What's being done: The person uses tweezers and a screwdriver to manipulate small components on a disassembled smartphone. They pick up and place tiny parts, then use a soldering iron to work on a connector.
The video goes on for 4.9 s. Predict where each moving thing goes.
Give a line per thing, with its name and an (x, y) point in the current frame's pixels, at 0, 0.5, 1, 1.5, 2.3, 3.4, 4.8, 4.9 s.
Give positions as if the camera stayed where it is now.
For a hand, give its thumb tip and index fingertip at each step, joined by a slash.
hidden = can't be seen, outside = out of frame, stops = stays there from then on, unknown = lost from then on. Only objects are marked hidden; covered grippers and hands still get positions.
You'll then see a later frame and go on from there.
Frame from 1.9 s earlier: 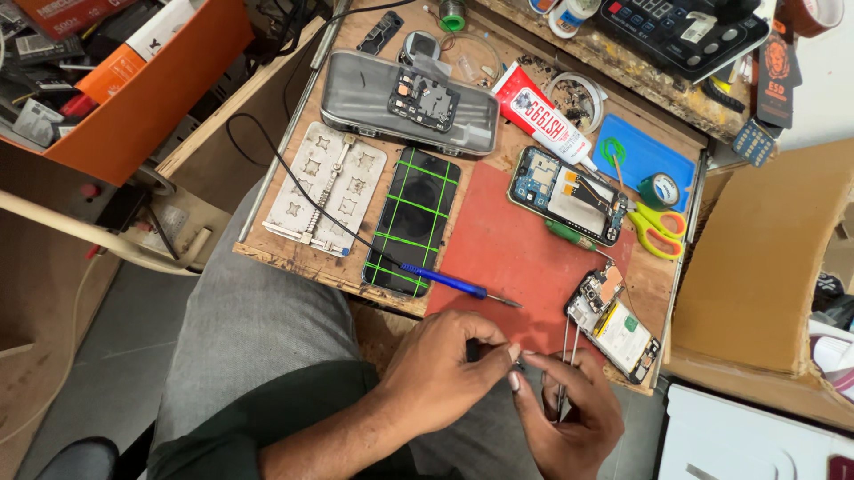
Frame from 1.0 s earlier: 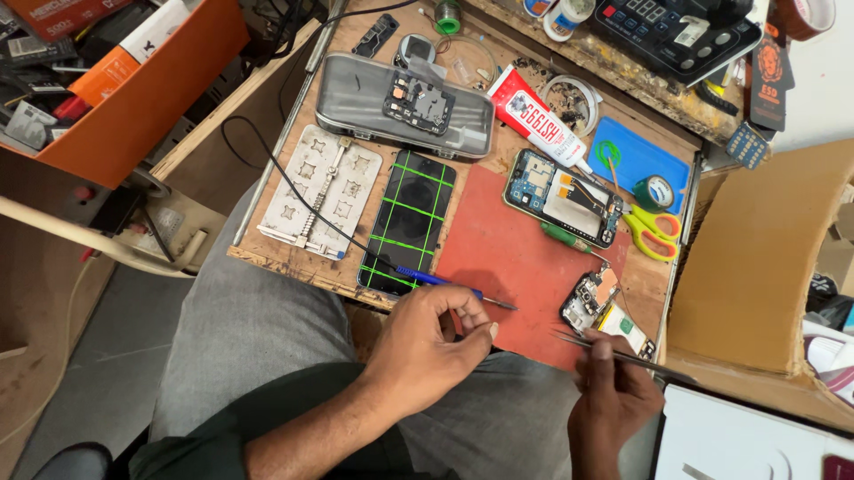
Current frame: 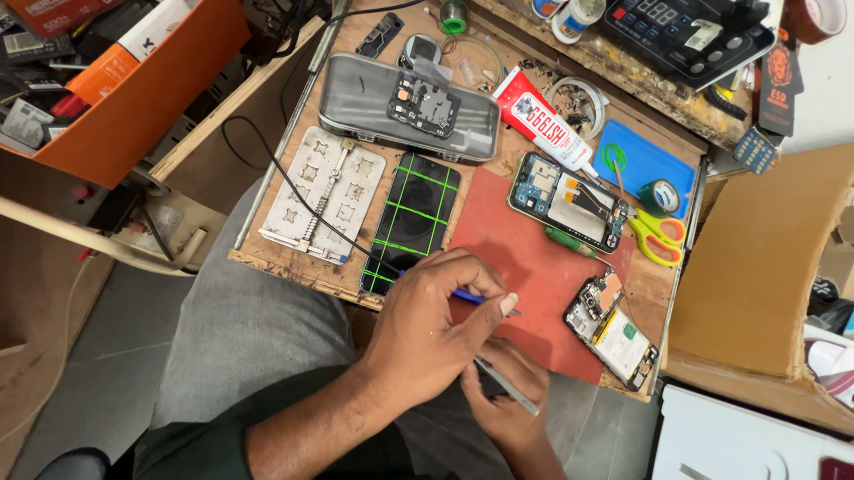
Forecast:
metal tweezers: (504, 383) (572, 389) (602, 366) (593, 352) (581, 344) (581, 347) (551, 362) (551, 361)
left hand: (506, 302)/(487, 302) (531, 292)/(524, 292) (539, 256)/(533, 254) (536, 258)/(528, 237) (520, 261)/(523, 242) (518, 263)/(516, 258) (520, 254)/(518, 259) (519, 254)/(517, 262)
right hand: (471, 362)/(476, 344) (548, 368)/(544, 349) (586, 347)/(585, 335) (574, 332)/(573, 318) (560, 324)/(563, 310) (555, 329)/(563, 318) (533, 341)/(548, 343) (533, 341)/(549, 342)

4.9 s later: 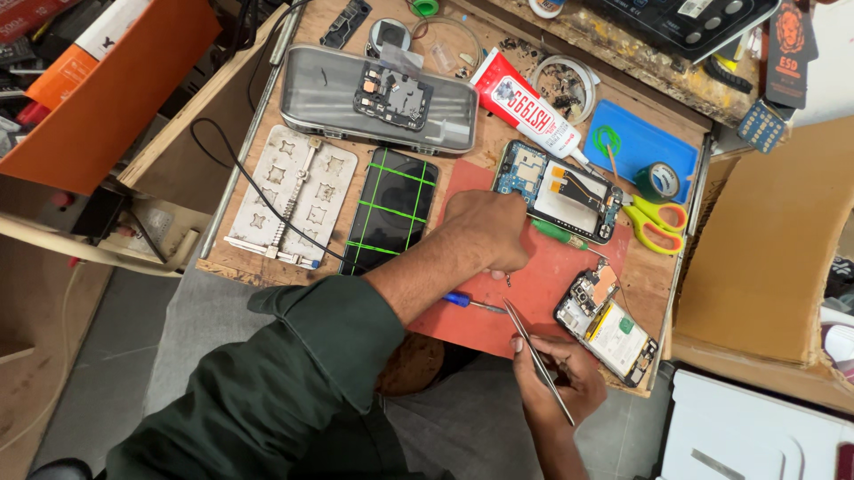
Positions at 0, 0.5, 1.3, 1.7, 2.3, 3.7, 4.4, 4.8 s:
metal tweezers: (539, 361) (543, 359) (553, 356) (567, 364) (547, 377) (534, 373) stops
tiny flex connector part: (508, 280) (509, 280) (505, 280) (504, 287) (501, 310) stops
left hand: (501, 251)/(499, 259) (498, 255)/(498, 263) (504, 259)/(500, 264) (507, 263)/(506, 248) (514, 281)/(513, 257) stops
right hand: (521, 341)/(537, 341) (525, 339)/(537, 338) (536, 338)/(545, 336) (549, 344)/(557, 345) (530, 360)/(540, 357) (517, 356)/(528, 353) stops

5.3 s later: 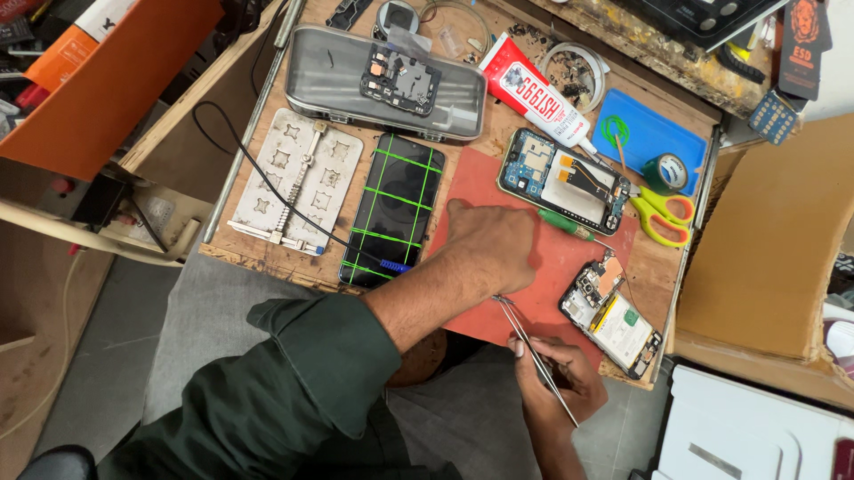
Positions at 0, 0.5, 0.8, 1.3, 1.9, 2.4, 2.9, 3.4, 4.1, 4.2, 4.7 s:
metal tweezers: (538, 363) (593, 333) (581, 304) (575, 301) stops
right hand: (523, 345)/(536, 342) (573, 324)/(570, 312) (562, 297)/(575, 284) (552, 294)/(568, 286) (551, 293)/(565, 285) (551, 293)/(564, 286) (550, 294)/(564, 287) (549, 295)/(562, 289) stops

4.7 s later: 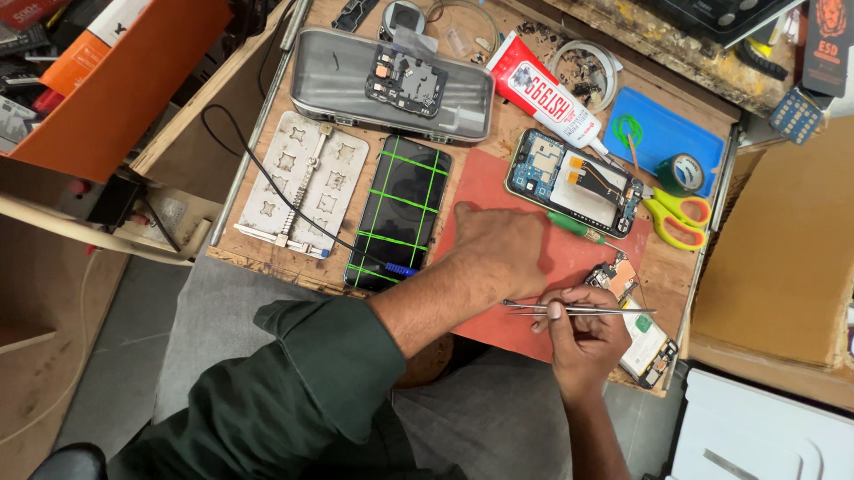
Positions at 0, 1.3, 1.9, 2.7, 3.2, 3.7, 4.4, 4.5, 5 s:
metal tweezers: (580, 309) (541, 369) stops
right hand: (554, 302)/(568, 294) (523, 345)/(544, 351) stops

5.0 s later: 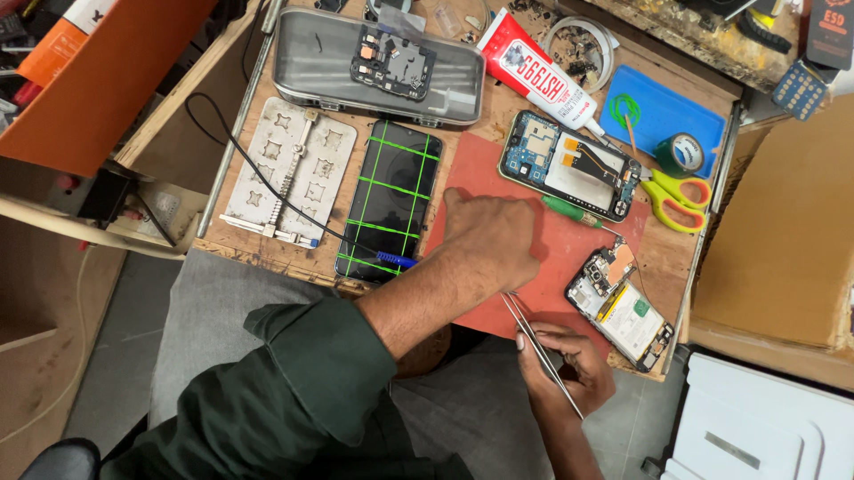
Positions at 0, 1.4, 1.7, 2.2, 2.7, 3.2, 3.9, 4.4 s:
metal tweezers: (543, 355) (552, 355) (558, 353) (558, 351) (558, 352) (572, 356) stops
tiny flex connector part: hidden (508, 293) (503, 290) (504, 288) (505, 286) (506, 284) (588, 432) (564, 383)
left hand: (516, 260)/(515, 238) (516, 260)/(516, 237) (522, 258)/(518, 235) (523, 263)/(526, 231) (522, 263)/(521, 236) (518, 251)/(517, 233) (571, 400)/(546, 422) (544, 377)/(529, 408)
right hand: (523, 336)/(542, 339) (538, 338)/(557, 339) (543, 338)/(561, 339) (542, 337)/(560, 338) (543, 337)/(560, 336) (555, 339)/(572, 343) (558, 353)/(578, 346) (558, 346)/(575, 346)

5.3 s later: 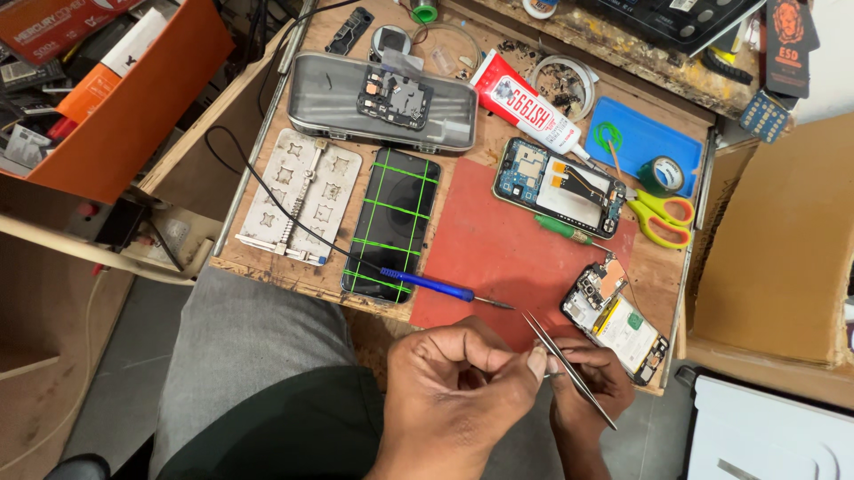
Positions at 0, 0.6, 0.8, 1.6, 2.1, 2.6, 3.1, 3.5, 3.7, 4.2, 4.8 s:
metal tweezers: (570, 369) (572, 372) (571, 371) (581, 372) (580, 373) (625, 378) (619, 368) (616, 361) (619, 364) (478, 394) (432, 445)
tiny flex connector part: (550, 373) (548, 370) (547, 369) (540, 358) (541, 360) hidden hidden hidden hidden (489, 268) hidden
left hand: (537, 364)/(513, 387) (536, 360)/(520, 382) (535, 357)/(516, 382) (518, 347)/(514, 371) (523, 345)/(520, 362) (521, 271)/(514, 255) (503, 260)/(502, 242) (519, 267)/(512, 244) (532, 252)/(520, 238) (500, 406)/(504, 375) (412, 457)/(405, 443)
right hand: (552, 358)/(567, 357) (553, 358)/(568, 357) (555, 360)/(569, 357) (563, 354)/(566, 343) (562, 357)/(573, 343) (615, 379)/(591, 369) (604, 364)/(583, 358) (607, 358)/(584, 357) (602, 352)/(585, 350) (491, 420)/(503, 400) (423, 298)/(435, 284)

